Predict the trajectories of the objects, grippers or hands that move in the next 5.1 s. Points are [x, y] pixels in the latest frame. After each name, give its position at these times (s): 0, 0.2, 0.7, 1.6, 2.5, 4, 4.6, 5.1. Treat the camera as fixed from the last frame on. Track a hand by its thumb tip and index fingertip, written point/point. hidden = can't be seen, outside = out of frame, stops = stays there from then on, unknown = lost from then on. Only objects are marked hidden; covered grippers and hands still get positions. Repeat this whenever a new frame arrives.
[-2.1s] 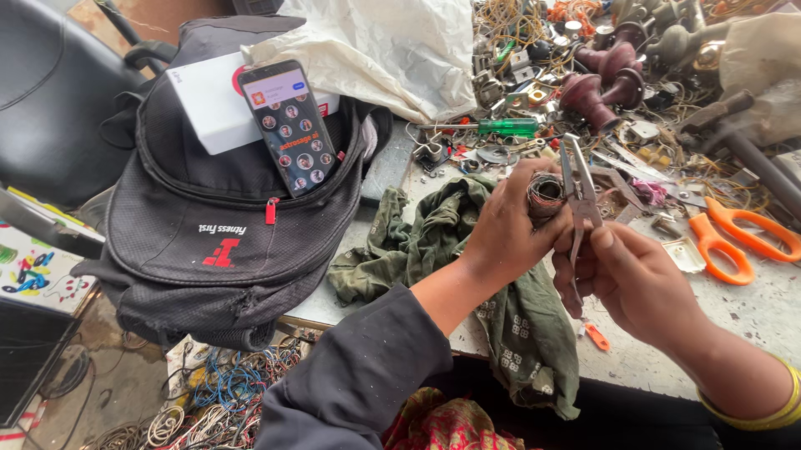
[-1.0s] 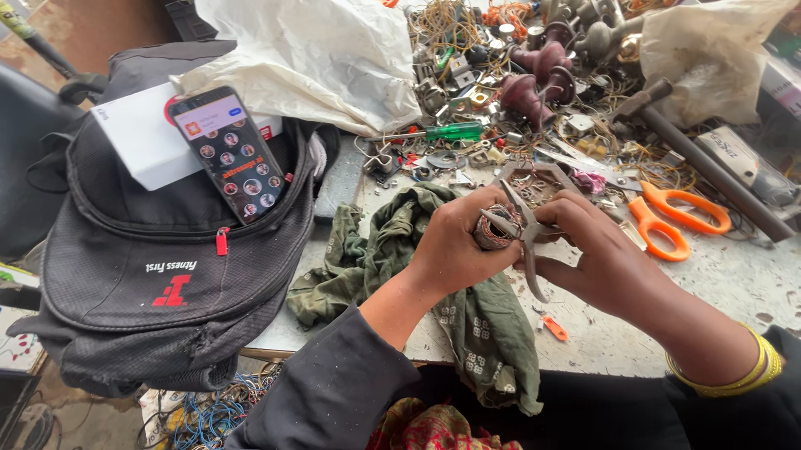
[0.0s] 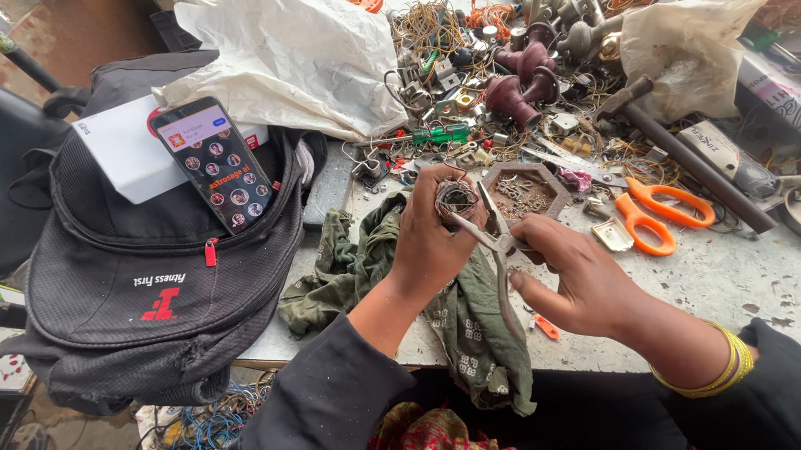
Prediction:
metal long-nose pliers: [502, 245] [507, 249] [528, 233] [519, 252] [515, 215] [516, 218] [488, 261] [480, 219]
copper-wound motor armature: [456, 202] [464, 207] [474, 213] [470, 240] [476, 199] [472, 198] [437, 227] [431, 209]
left hand: [486, 207]/[459, 177] [486, 210]/[464, 179] [482, 223]/[471, 180] [493, 273]/[495, 246] [428, 158]/[389, 129] [493, 236]/[475, 171] [481, 251]/[478, 241] [468, 206]/[451, 204]
right hand: [507, 285]/[510, 238] [489, 319]/[517, 242] [530, 268]/[532, 224] [528, 279]/[514, 293] [520, 232]/[500, 256] [517, 241]/[496, 249] [502, 265]/[501, 313] [483, 275]/[497, 205]

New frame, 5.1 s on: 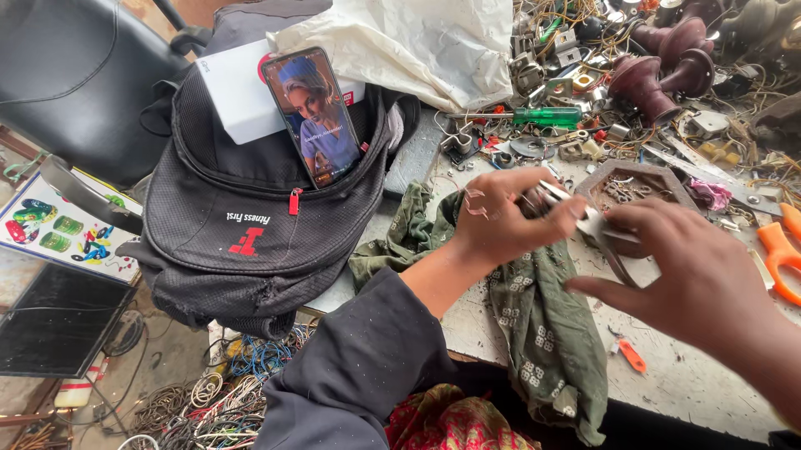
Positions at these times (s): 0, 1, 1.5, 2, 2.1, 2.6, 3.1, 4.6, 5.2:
metal long-nose pliers: [591, 224] [592, 253] [596, 232] [613, 221] [612, 220] [597, 246] [597, 236] [597, 227] [614, 218]
copper-wound motor armature: [536, 204] [538, 223] [535, 210] [536, 212] [536, 213] [535, 226] [540, 205] [547, 207] [562, 200]
left hand: [583, 208]/[560, 202] [556, 211]/[573, 227] [565, 197]/[568, 208] [557, 208]/[563, 216] [564, 208]/[567, 215] [527, 204]/[556, 247] [564, 192]/[571, 180] [571, 182]/[572, 183] [571, 184]/[565, 163]
right hand: [580, 286]/[615, 212] [621, 262]/[583, 296] [588, 286]/[616, 224] [623, 249]/[632, 204] [622, 248]/[626, 209] [635, 266]/[594, 279] [607, 264]/[580, 261] [620, 247]/[584, 257] [635, 235]/[594, 247]

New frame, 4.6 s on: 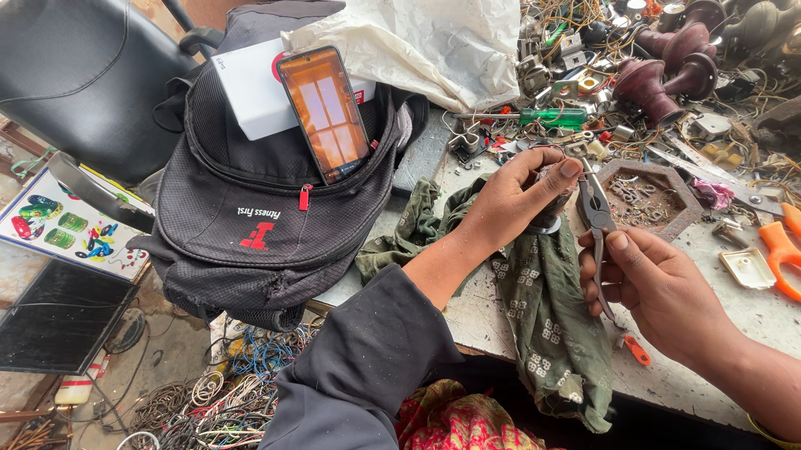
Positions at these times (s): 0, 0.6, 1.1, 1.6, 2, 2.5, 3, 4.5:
metal long-nose pliers: [598, 216] [615, 208] [614, 207] [608, 219] [593, 247] [584, 218] [610, 201] [615, 199]
copper-wound motor armature: [548, 196] [564, 189] [564, 190] [562, 183] [542, 202] [528, 191] [531, 193] [536, 198]
left hand: [571, 170]/[573, 173] [572, 172]/[566, 152] [573, 179]/[570, 170] [606, 205]/[570, 157] [580, 197]/[581, 206] [566, 177]/[564, 181] [573, 183]/[568, 183] [579, 189]/[588, 176]
right hand: [621, 236]/[585, 246] [636, 224]/[596, 236] [635, 224]/[597, 236] [628, 236]/[591, 242] [626, 250]/[583, 284] [577, 293]/[611, 220] [619, 227]/[619, 181] [629, 232]/[632, 182]

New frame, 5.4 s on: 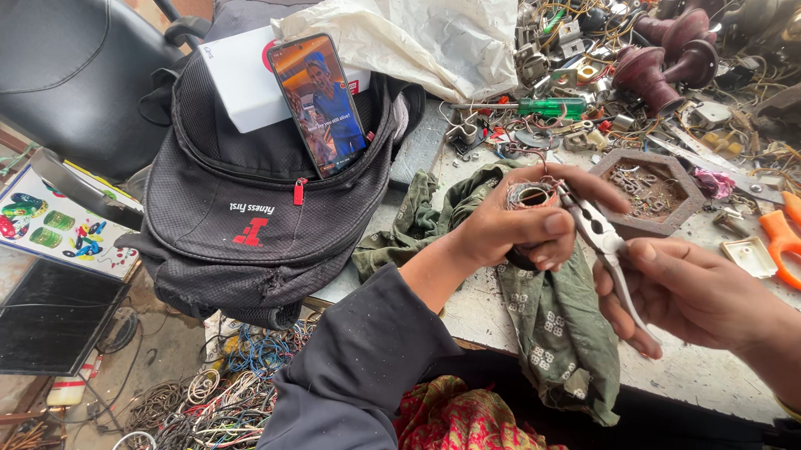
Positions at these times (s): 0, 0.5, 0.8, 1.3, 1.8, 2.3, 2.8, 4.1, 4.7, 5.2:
metal long-nose pliers: [606, 241] [616, 197] [633, 190] [620, 197] [624, 217] [630, 205] [614, 217] [610, 220] [608, 226] [601, 230]
copper-wound motor armature: [531, 211] [546, 200] [549, 205] [546, 195] [544, 198] [554, 170] [544, 169] stops
left hand: [567, 217]/[603, 211] [593, 196]/[603, 187] [598, 204]/[616, 184] [589, 184]/[613, 180] [586, 192]/[616, 201] [581, 162]/[594, 144] [598, 177]/[588, 148] [592, 175]/[586, 162] [589, 185]/[597, 170] [582, 173]/[581, 150]
right hand: [642, 243]/[606, 286] [627, 237]/[640, 190] [636, 211]/[648, 165] [622, 223]/[637, 181] [614, 243]/[616, 223] [622, 227]/[619, 221] [607, 239]/[599, 241] [595, 251]/[595, 242] [614, 253]/[600, 262] [607, 251]/[593, 253]

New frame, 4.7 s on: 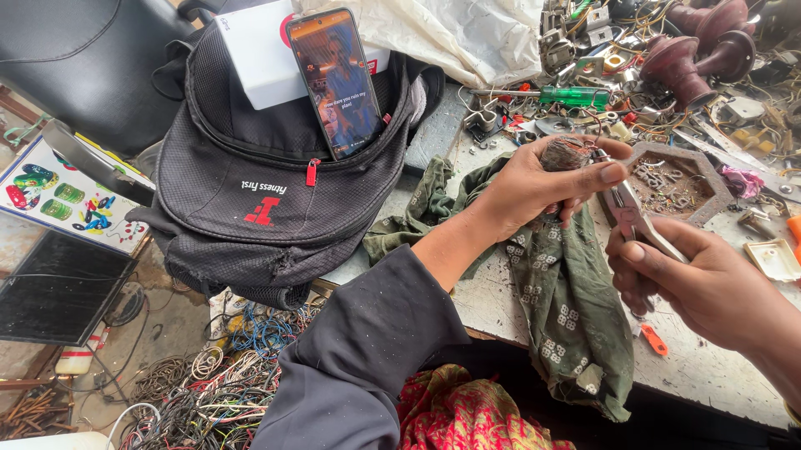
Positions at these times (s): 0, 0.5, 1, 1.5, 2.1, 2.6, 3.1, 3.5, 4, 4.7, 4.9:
metal long-nose pliers: [628, 219] [621, 222] [611, 241] [631, 207] [614, 230] stops
copper-wound motor armature: [564, 160] [562, 154] [557, 176] [552, 165] [558, 173] stops
left hand: [613, 175]/[621, 159] [606, 162]/[605, 138] [594, 167]/[600, 175] [595, 162]/[589, 169] [591, 152]/[600, 168] [597, 157]/[601, 167] [600, 158]/[600, 175] [600, 159]/[606, 166] [600, 159]/[607, 168] stops
right hand: [633, 247]/[617, 256] [626, 244]/[611, 247] [629, 260]/[597, 269] [639, 238]/[646, 194] [637, 250]/[598, 279] [628, 254]/[595, 268] [625, 254]/[593, 260] [622, 253]/[591, 259] [623, 255]/[592, 258] [609, 275]/[594, 244] [604, 275]/[592, 242]

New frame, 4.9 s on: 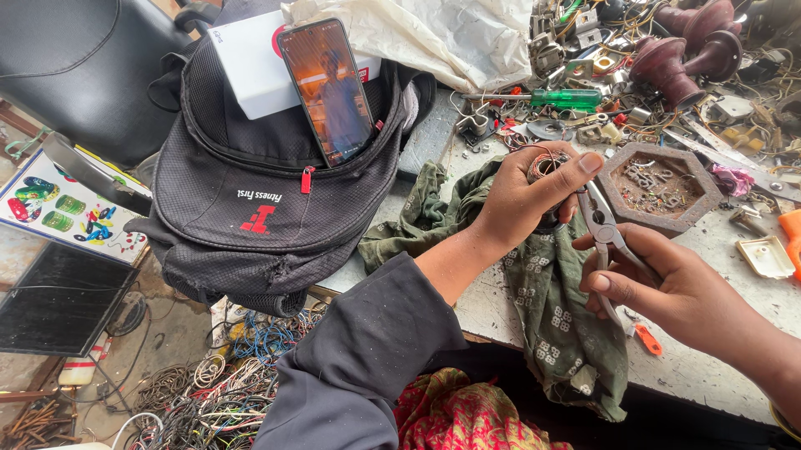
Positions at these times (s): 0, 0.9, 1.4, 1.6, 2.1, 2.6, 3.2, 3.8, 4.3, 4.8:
metal long-nose pliers: [605, 234] [594, 190] [607, 177] [606, 179] [611, 178] [610, 178] [611, 178] [640, 200] [628, 205] [606, 221]
copper-wound motor armature: [547, 179] [532, 166] [539, 172] [538, 172] [539, 173] [540, 173] [541, 173] [547, 174] [556, 149] [534, 165]
left hand: [588, 165]/[590, 175] [559, 133]/[559, 157] [567, 135]/[570, 159] [569, 136]/[570, 158] [571, 139]/[570, 163] [572, 138]/[573, 161] [575, 140]/[575, 166] [591, 166]/[580, 156] [601, 155]/[575, 118] [577, 158]/[567, 156]
right hand: [595, 277]/[583, 244] [592, 266]/[610, 196] [643, 239]/[626, 183] [637, 248]/[625, 183] [647, 241]/[633, 185] [644, 246]/[632, 186] [643, 246]/[632, 188] [641, 228]/[644, 198] [631, 229]/[616, 220] [627, 247]/[604, 241]

